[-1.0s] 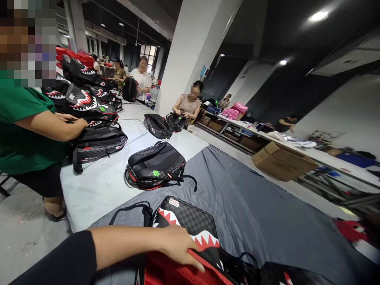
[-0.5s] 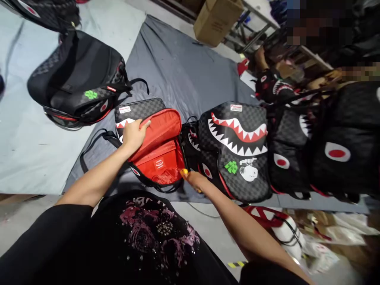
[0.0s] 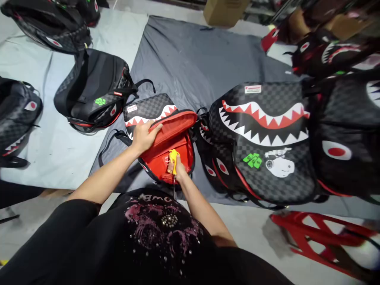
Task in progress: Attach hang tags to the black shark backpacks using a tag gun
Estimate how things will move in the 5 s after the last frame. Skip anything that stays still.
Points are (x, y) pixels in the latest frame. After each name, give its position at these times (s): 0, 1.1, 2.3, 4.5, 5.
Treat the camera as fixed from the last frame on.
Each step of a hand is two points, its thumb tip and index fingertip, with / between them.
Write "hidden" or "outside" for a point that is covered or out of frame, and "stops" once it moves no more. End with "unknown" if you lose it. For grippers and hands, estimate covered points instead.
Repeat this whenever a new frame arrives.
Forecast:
yellow air gun with metal nozzle: (173, 158) (177, 161) (189, 153) hidden hidden
black shark backpack with red lining: (159, 136) (164, 138) (156, 138) (149, 125) (155, 146)
left hand: (161, 123)/(153, 132) (154, 110)/(144, 120) (155, 118)/(150, 124) (168, 140)/(165, 137) (164, 130)/(154, 132)
right hand: (178, 152)/(173, 161) (170, 158)/(170, 168) (192, 159)/(193, 160) unknown

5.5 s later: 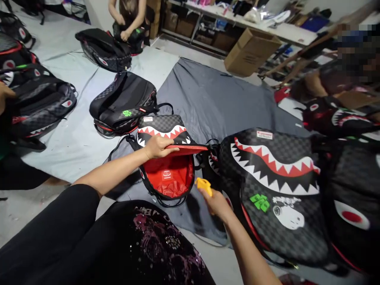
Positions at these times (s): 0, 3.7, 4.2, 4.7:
yellow air gun with metal nozzle: (204, 187) (198, 193) hidden hidden
black shark backpack with red lining: (166, 158) (154, 159) (165, 165) (157, 166)
left hand: (178, 150)/(166, 151) (148, 171)/(151, 167) (148, 166)/(147, 158) (154, 179)/(152, 159)

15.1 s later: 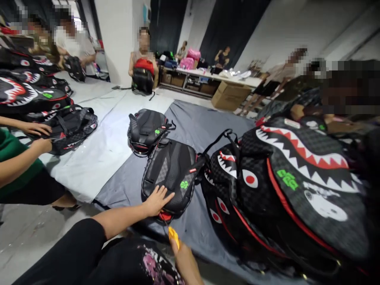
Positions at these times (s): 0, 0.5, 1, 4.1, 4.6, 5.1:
yellow air gun with metal nozzle: hidden hidden (192, 245) hidden (176, 218) (182, 201)
black shark backpack with red lining: (170, 177) (174, 180) (171, 177) (167, 171) (169, 170) (171, 168)
left hand: (163, 211)/(175, 194) (168, 205)/(169, 195) (156, 186)/(155, 174) (168, 164)/(166, 167) unknown

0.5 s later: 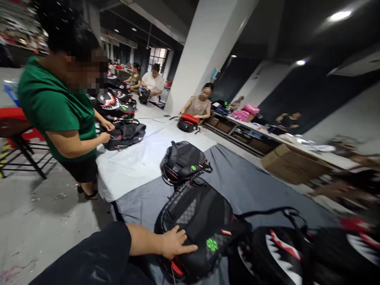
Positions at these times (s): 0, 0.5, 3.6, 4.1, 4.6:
yellow air gun with metal nozzle: hidden outside hidden (184, 277) (198, 261)
black shark backpack with red lining: (197, 228) (199, 223) (195, 212) (198, 213) (201, 213)
left hand: (180, 252)/(186, 241) (180, 222)/(182, 208) (198, 205)/(194, 208) unknown

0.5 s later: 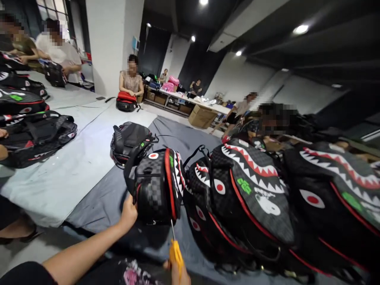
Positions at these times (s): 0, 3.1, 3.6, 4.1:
yellow air gun with metal nozzle: (175, 253) hidden (159, 228) (165, 210)
black shark backpack with red lining: (156, 186) (152, 180) (154, 179) (156, 178)
left hand: (141, 196)/(140, 184) (152, 173)/(151, 177) unknown

